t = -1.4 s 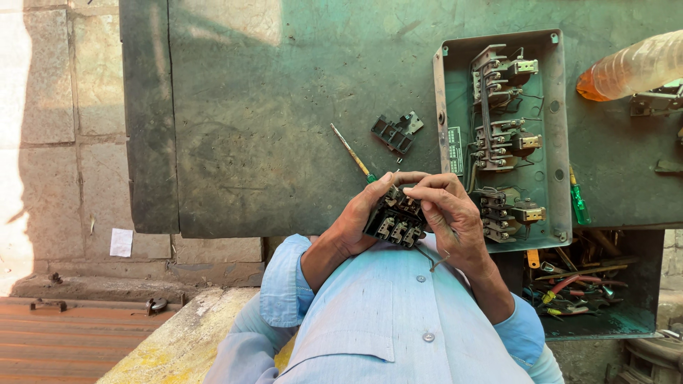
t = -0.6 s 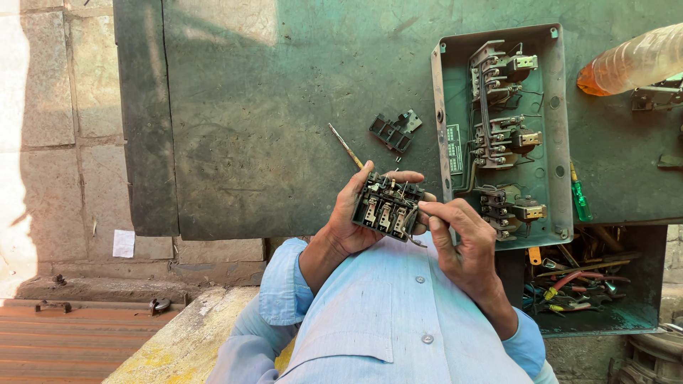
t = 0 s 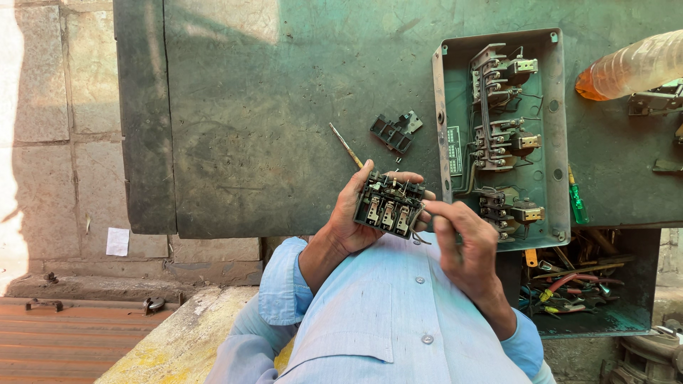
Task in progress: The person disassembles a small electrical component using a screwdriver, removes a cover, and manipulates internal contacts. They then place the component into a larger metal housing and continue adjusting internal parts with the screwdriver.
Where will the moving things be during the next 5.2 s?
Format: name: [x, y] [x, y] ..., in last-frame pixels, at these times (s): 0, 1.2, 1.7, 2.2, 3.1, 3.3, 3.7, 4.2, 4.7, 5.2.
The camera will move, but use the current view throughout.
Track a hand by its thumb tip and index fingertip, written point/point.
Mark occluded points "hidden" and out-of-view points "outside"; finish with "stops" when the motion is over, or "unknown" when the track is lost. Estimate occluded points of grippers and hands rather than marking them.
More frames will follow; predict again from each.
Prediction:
left hand: [368, 157]/[420, 176] [356, 155]/[411, 162] [358, 161]/[410, 166] [368, 166]/[413, 174] [372, 166]/[414, 176] stops
right hand: [435, 217]/[426, 205] [451, 232]/[440, 219] [457, 215]/[427, 199] [428, 197]/[422, 178] [424, 191]/[422, 178] [435, 196]/[426, 191] [424, 223]/[410, 210] [417, 231]/[404, 214] [411, 236]/[398, 212] [428, 200]/[428, 187]

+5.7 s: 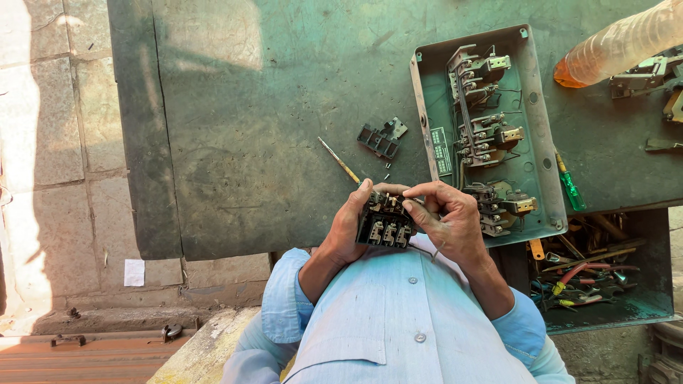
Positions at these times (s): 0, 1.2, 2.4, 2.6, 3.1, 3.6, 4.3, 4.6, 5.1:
small black electrical contact block with wire: [386, 219] [382, 217] [381, 216] [386, 219] [384, 217] [378, 214] [378, 212] [377, 211] [374, 207]
left hand: [364, 179]/[406, 189] [359, 177]/[404, 188] [356, 176]/[402, 187] [363, 179]/[407, 188] [363, 176]/[406, 189] [348, 168]/[402, 183] [347, 169]/[400, 179] stops
right hand: [407, 206]/[408, 193] [443, 230]/[390, 216] [409, 253]/[378, 215] [414, 252]/[386, 215] [415, 266]/[385, 214] [488, 253]/[424, 214] [457, 258]/[409, 215] [459, 258]/[406, 214] [473, 239]/[421, 206]

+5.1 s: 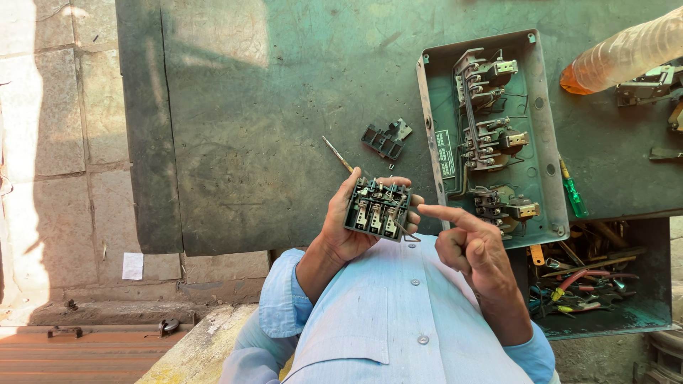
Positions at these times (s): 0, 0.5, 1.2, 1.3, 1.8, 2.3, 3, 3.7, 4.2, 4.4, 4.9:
small black electrical contact block with wire: [378, 208] [377, 208] [369, 205] [373, 204] [373, 210] [381, 218] [372, 214] [362, 211] stops
left hand: [353, 166]/[407, 178] [356, 166]/[408, 181] [331, 168]/[387, 167] [334, 169]/[390, 168] [335, 176]/[388, 174] [352, 189]/[394, 187] [342, 182]/[387, 184] [332, 180]/[375, 183] [332, 178]/[383, 183] [330, 178]/[381, 183] [331, 178]/[378, 178]
right hand: [478, 244]/[426, 210] [449, 246]/[425, 217] [434, 216]/[432, 223] [436, 214]/[432, 220] [459, 220]/[477, 212] [396, 215]/[396, 185] [404, 201]/[412, 178] [424, 184]/[432, 166] [425, 206]/[428, 193] [433, 204]/[441, 196] [428, 210]/[443, 199]

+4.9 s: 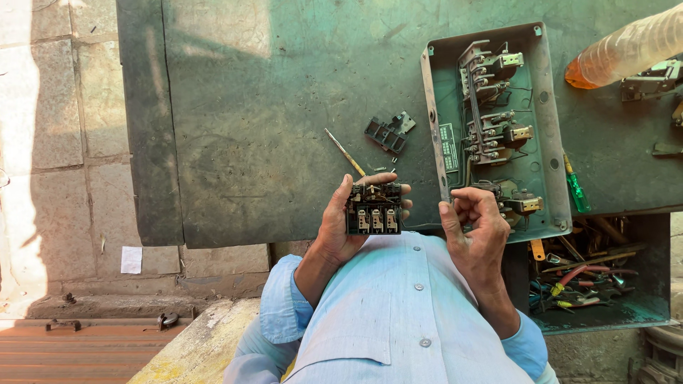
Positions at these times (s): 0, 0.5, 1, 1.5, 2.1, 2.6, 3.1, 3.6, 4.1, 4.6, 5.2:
small black electrical contact block with wire: [375, 208] [377, 209] [380, 210] [380, 211] [378, 206] [375, 187] [395, 177] [374, 168] [380, 174] [391, 199] [391, 199]
grey-green metal housing with three contactors: [496, 134] [496, 134] [496, 134] [496, 134] [496, 134] [496, 134] [496, 134] [496, 134] [496, 134] [577, 187] [598, 184]
left hand: [346, 173]/[392, 174] [351, 177]/[390, 177] [387, 218]/[393, 190] [393, 229]/[393, 196] [392, 219]/[392, 192] [387, 192]/[384, 171] [405, 185]/[406, 166] [380, 178]/[374, 152] [387, 175]/[377, 142] [475, 117]/[482, 83] [468, 87]/[464, 79]
right hand: [443, 206]/[457, 194] [462, 199]/[475, 189] [453, 205]/[465, 195] [456, 206]/[471, 200] [449, 206]/[459, 195] [438, 210]/[452, 184] [417, 223]/[421, 201] [445, 220]/[451, 209] [473, 228]/[477, 222] [506, 262]/[532, 264] [490, 264]/[527, 262]

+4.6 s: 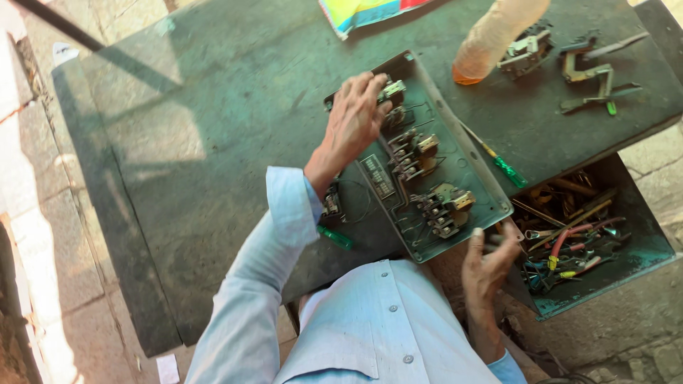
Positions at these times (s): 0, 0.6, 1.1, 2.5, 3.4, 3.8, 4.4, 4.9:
grey-green metal housing with three contactors: [419, 157] [436, 159] [443, 161] [326, 232] [310, 248] [288, 292] [273, 325] [379, 381]
left hand: [390, 107]/[383, 76] [384, 81]/[380, 75] [360, 86]/[365, 83] [243, 273]/[227, 256] [232, 280]/[221, 265] [199, 309]/[173, 264] [201, 317]/[183, 274] [255, 348]/[230, 285]
right hand: [476, 230]/[505, 224] [464, 236]/[499, 224] [482, 246]/[524, 226] [462, 174]/[448, 141] [439, 154]/[429, 124] [442, 174]/[434, 143] [445, 205]/[413, 188] [552, 244]/[500, 214]

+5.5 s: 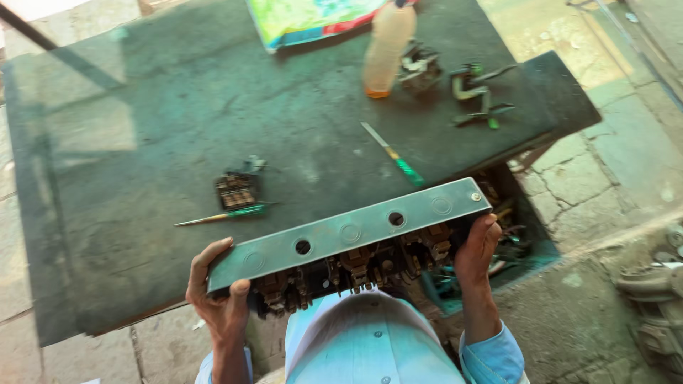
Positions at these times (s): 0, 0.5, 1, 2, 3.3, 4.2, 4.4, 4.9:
grey-green metal housing with three contactors: [352, 247] [438, 245] [506, 218] [619, 165] [624, 42] [601, 22] [586, 17] outside
left hand: [246, 281]/[224, 242] [345, 262]/[319, 227] [427, 213]/[395, 194] [574, 192]/[527, 189] [645, 85]/[587, 106] [659, 57]/[603, 84] [655, 52]/[604, 80] [674, 44]/[616, 90]
right hand: [491, 213]/[461, 206] [591, 225]/[560, 249] [643, 193]/[598, 216] outside/[651, 116] outside outside outside outside

